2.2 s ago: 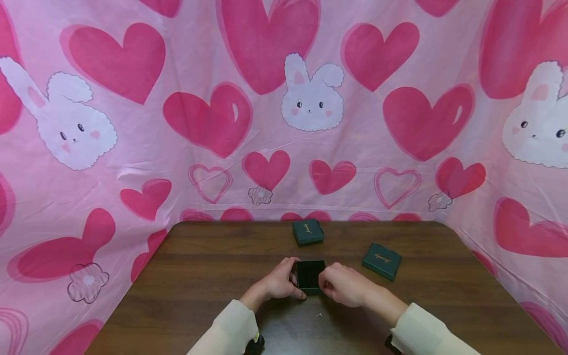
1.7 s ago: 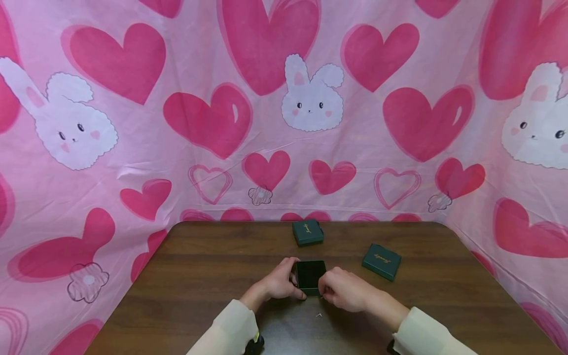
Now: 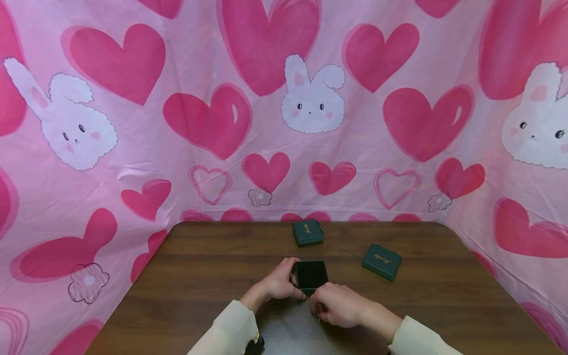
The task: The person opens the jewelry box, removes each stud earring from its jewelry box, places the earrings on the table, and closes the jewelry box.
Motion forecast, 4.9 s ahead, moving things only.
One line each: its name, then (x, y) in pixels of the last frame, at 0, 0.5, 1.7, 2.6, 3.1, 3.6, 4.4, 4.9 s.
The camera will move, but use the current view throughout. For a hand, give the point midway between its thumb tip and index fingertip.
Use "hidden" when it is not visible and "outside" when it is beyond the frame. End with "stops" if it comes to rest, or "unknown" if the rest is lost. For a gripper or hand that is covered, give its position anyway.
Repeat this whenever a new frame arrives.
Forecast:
right hand: (316, 322) (318, 325) (315, 305) (320, 292) (321, 290) (321, 285) (322, 280) (329, 276)

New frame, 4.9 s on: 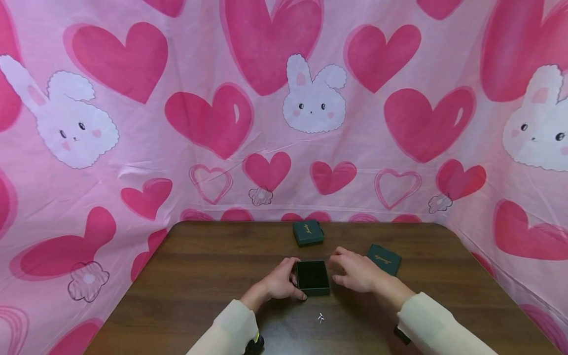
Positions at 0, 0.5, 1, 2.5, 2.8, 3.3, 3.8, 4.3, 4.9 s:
right hand: (331, 276) (342, 273) (353, 264) (371, 268) (372, 269) (374, 268) stops

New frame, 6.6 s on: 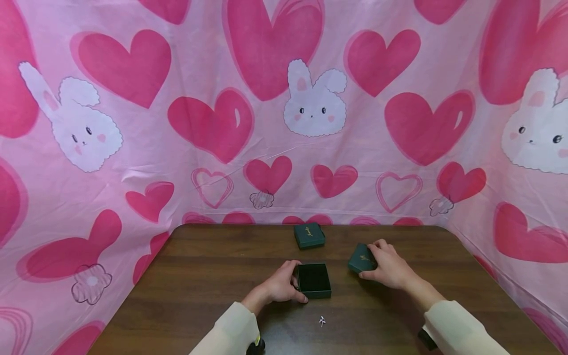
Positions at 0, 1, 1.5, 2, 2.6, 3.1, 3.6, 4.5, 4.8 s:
green jewelry box lid with gold lettering: (364, 260) (350, 262) (344, 264) (340, 268) (338, 270) (338, 271) (335, 273) (329, 276) (326, 275)
right hand: (365, 263) (349, 266) (344, 268) (338, 269) (336, 271) (334, 272) (332, 274) (326, 278) (323, 278)

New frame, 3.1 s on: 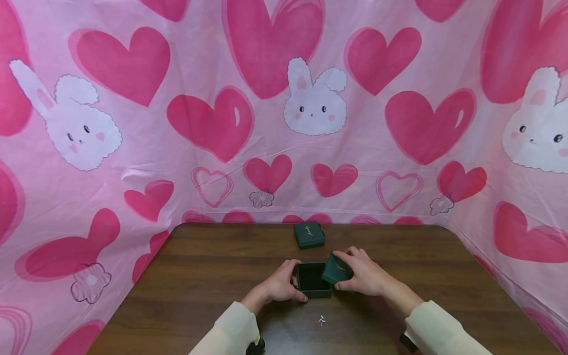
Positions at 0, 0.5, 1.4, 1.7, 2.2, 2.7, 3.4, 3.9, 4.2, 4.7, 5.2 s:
green jewelry box base: (313, 280) (313, 280) (310, 281) (308, 282) (309, 283) (309, 285) (308, 288) stops
green jewelry box lid with gold lettering: (338, 270) (335, 272) (329, 275) (326, 275) (325, 274) (323, 274) (319, 274) (316, 273) stops
right hand: (334, 272) (332, 274) (326, 277) (323, 277) (320, 277) (318, 277) (314, 278) (311, 278) stops

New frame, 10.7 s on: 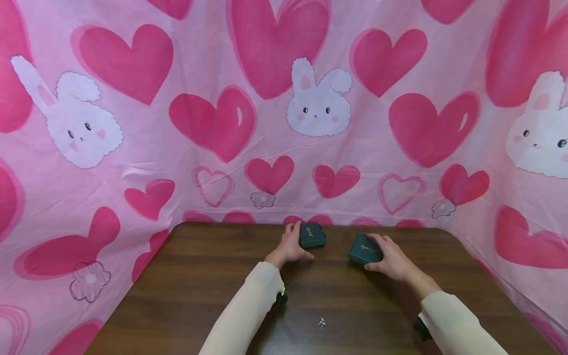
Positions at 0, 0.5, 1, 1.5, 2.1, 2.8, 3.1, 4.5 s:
green jewelry box with gold lettering: (312, 236) (312, 235) (314, 235) (314, 236) (313, 240) (316, 244) (316, 249) (318, 273)
left hand: (307, 239) (306, 237) (308, 237) (309, 241) (308, 244) (310, 249) (309, 253) (312, 278)

